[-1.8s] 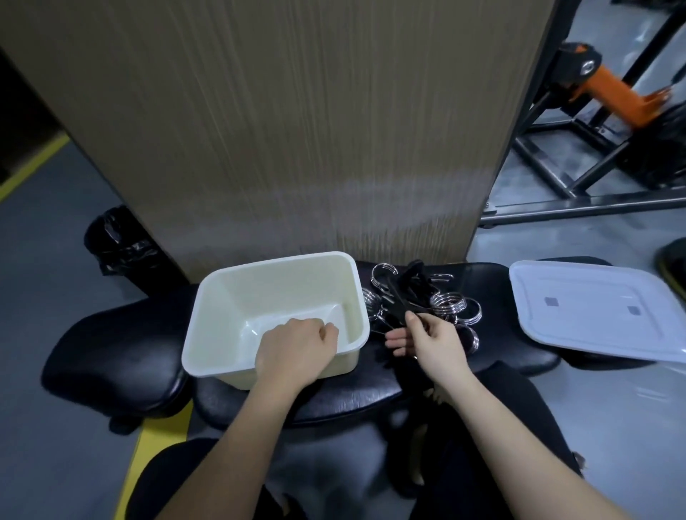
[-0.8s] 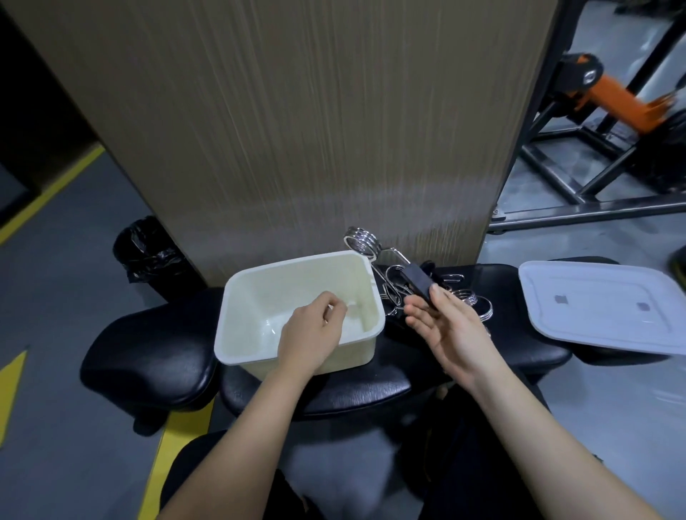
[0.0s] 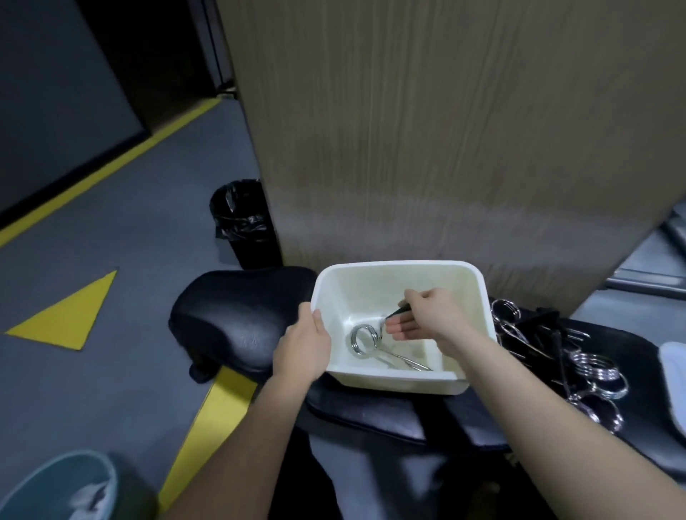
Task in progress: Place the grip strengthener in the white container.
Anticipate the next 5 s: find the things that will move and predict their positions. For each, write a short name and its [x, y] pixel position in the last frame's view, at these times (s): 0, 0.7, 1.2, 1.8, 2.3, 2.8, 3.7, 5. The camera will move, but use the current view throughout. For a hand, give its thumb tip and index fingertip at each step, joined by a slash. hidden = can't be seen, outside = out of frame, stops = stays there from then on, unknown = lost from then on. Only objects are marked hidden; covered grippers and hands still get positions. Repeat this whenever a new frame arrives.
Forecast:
metal grip strengthener with black handles: hidden hidden hidden hidden [564, 386] [565, 374] [450, 312] [377, 332]
left hand: [313, 309]/[314, 320] [329, 309]/[327, 319] [328, 314]/[326, 321] [340, 309]/[327, 293] [501, 347]/[474, 359] [478, 354]/[471, 375] [343, 308]/[327, 279] [335, 317]/[328, 284]
right hand: [407, 297]/[396, 315] [390, 338]/[409, 347] [413, 365]/[409, 371] [494, 292]/[486, 280] [542, 368]/[562, 362] [589, 344]/[590, 373] [516, 308]/[511, 305] [400, 363]/[399, 364]

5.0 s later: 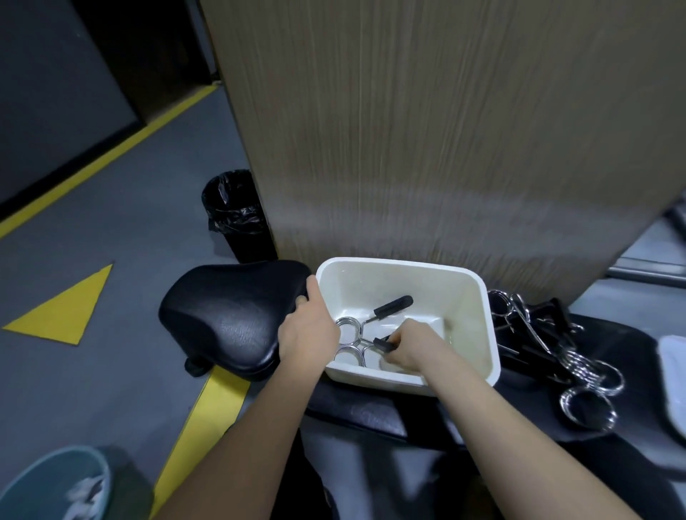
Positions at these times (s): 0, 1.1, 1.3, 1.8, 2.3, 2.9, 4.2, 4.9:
metal grip strengthener with one black handle: [549, 345] [549, 345] [549, 345] [563, 339] [564, 301] [465, 312] [447, 323] [526, 341]
left hand: [321, 314]/[314, 280] [348, 308]/[335, 269] [455, 325]/[444, 304] [520, 344]/[502, 315] [525, 336]/[535, 273] [386, 317]/[393, 318] [399, 347]/[397, 341] [513, 329]/[484, 338]
right hand: [389, 360]/[388, 361] [513, 309]/[506, 307] [559, 352]/[573, 341] [574, 367]/[573, 370] [569, 351]/[572, 345] [483, 343]/[483, 323] [485, 326]/[465, 324] [543, 327]/[519, 341]

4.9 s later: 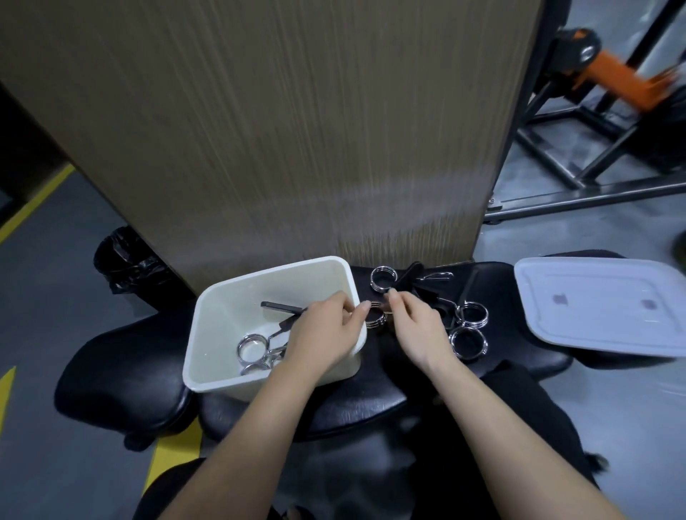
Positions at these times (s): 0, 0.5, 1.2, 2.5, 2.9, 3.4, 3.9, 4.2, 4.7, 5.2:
metal grip strengthener with black handles: [390, 314] [397, 311] [404, 259] [362, 274] [312, 275] [303, 337] [312, 334] [318, 341] [319, 346] [320, 349]
left hand: [366, 301]/[352, 316] [378, 343]/[355, 332] [345, 341]/[309, 370] [357, 330]/[356, 320] [293, 320]/[290, 314] [271, 351]/[272, 346] [292, 355]/[294, 350] [291, 348]/[292, 352] [295, 360]/[286, 367] [288, 348]/[283, 348]
right hand: [393, 290]/[384, 308] [426, 321]/[426, 302] [434, 292]/[434, 284] [360, 296]/[356, 288] [347, 309]/[343, 298] [351, 309]/[339, 311] [351, 307]/[338, 312] [351, 309]/[338, 312] [351, 316]/[339, 307] [353, 318]/[343, 308]

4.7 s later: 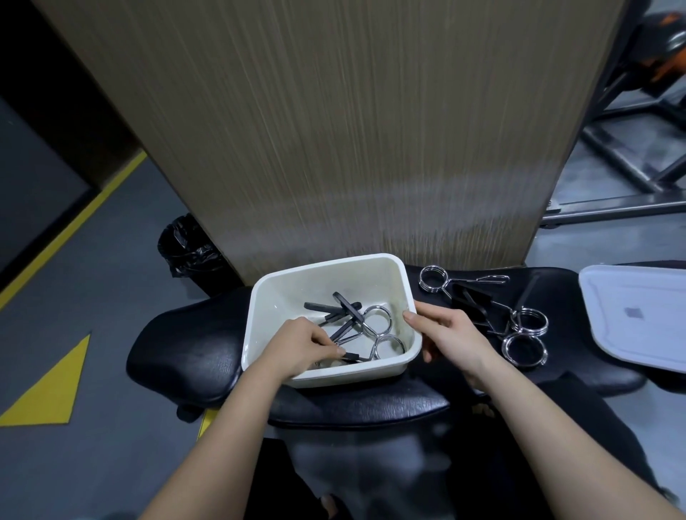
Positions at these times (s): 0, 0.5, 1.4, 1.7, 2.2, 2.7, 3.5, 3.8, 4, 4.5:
metal grip strengthener with black handles: [367, 340] [366, 342] [364, 342] [362, 340] [338, 333] stops
metal grip strengthener with black handles: [505, 337] [505, 337] [505, 337] [505, 337] [505, 337] [502, 332] [539, 331] [578, 319] [581, 320] [552, 307]
left hand: [345, 351]/[336, 357] [339, 339]/[333, 338] [348, 354]/[347, 352] [350, 335]/[335, 354] [425, 290]/[412, 294] [418, 310]/[400, 275] [428, 305]/[404, 275] [438, 319]/[431, 283] [489, 343]/[485, 307] [509, 332]/[491, 333]
right hand: [405, 313]/[393, 302] [407, 314]/[397, 304] [408, 307]/[397, 316] [408, 306]/[396, 312] [466, 296]/[457, 297] [520, 344]/[527, 329] [557, 327]/[551, 322] [599, 309]/[594, 303] [619, 307]/[613, 304] [638, 288]/[587, 290]

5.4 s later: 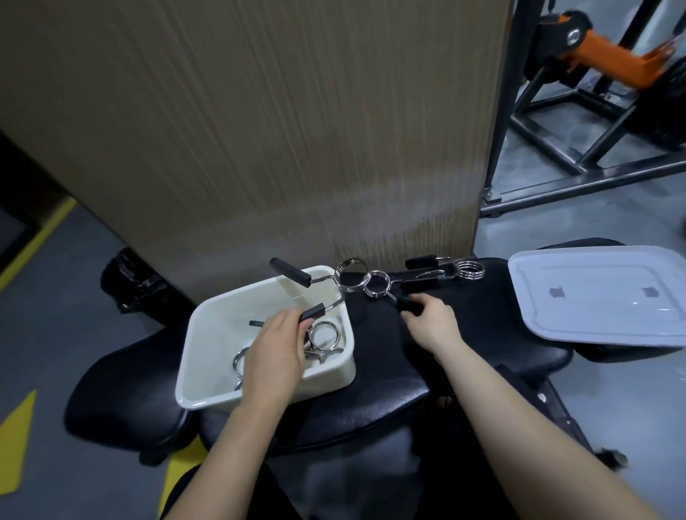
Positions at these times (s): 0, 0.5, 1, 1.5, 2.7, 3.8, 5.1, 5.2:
metal grip strengthener with black handles: [328, 286] [265, 335] [290, 330] [300, 346] [286, 351] stops
metal grip strengthener with one black handle: [397, 288] [397, 288] [397, 288] [397, 288] [396, 288] [337, 269] [253, 345] [253, 345]
left hand: [307, 321]/[303, 327] [246, 358]/[241, 366] [278, 343]/[277, 351] [286, 378]/[293, 364] [367, 349]/[340, 349] [198, 333]/[192, 332] [179, 340]/[180, 327] [195, 337]/[188, 326]
right hand: [406, 311]/[409, 296] [403, 319]/[409, 302] [356, 285]/[353, 298] [328, 307]/[318, 302] [416, 307]/[421, 293] [371, 307]/[370, 290] [289, 301]/[296, 312] [313, 284]/[312, 288]

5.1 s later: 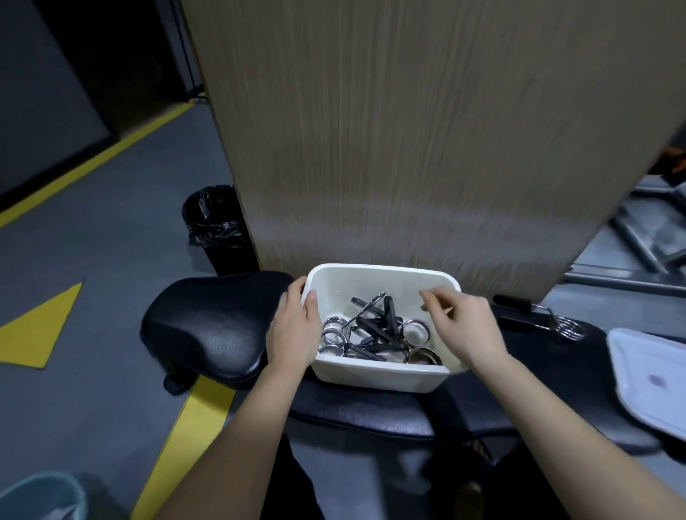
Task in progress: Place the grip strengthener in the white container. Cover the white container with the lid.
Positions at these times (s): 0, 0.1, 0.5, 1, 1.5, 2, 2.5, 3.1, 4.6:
metal grip strengthener with black handles: [541, 318] [541, 318] [541, 318] [537, 285] [510, 241] [358, 301] [357, 324] [381, 325] [381, 325]
white plastic lid: [652, 383] [652, 383] [652, 383] [652, 383] [652, 383] [652, 383] [652, 383] [652, 383] [626, 251]
left hand: [311, 291]/[307, 279] [328, 294]/[316, 281] [440, 313]/[422, 312] [432, 325]/[413, 344] [359, 307]/[356, 298] [307, 305]/[304, 313] [311, 302]/[307, 311] [381, 309]/[362, 297] [485, 318]/[481, 295]
right hand: [426, 294]/[423, 306] [461, 287]/[452, 290] [513, 335]/[519, 310] [522, 301]/[524, 298] [541, 266]/[546, 263] [394, 301]/[396, 305] [397, 346]/[398, 343] [473, 324]/[473, 299] [664, 336]/[682, 334]

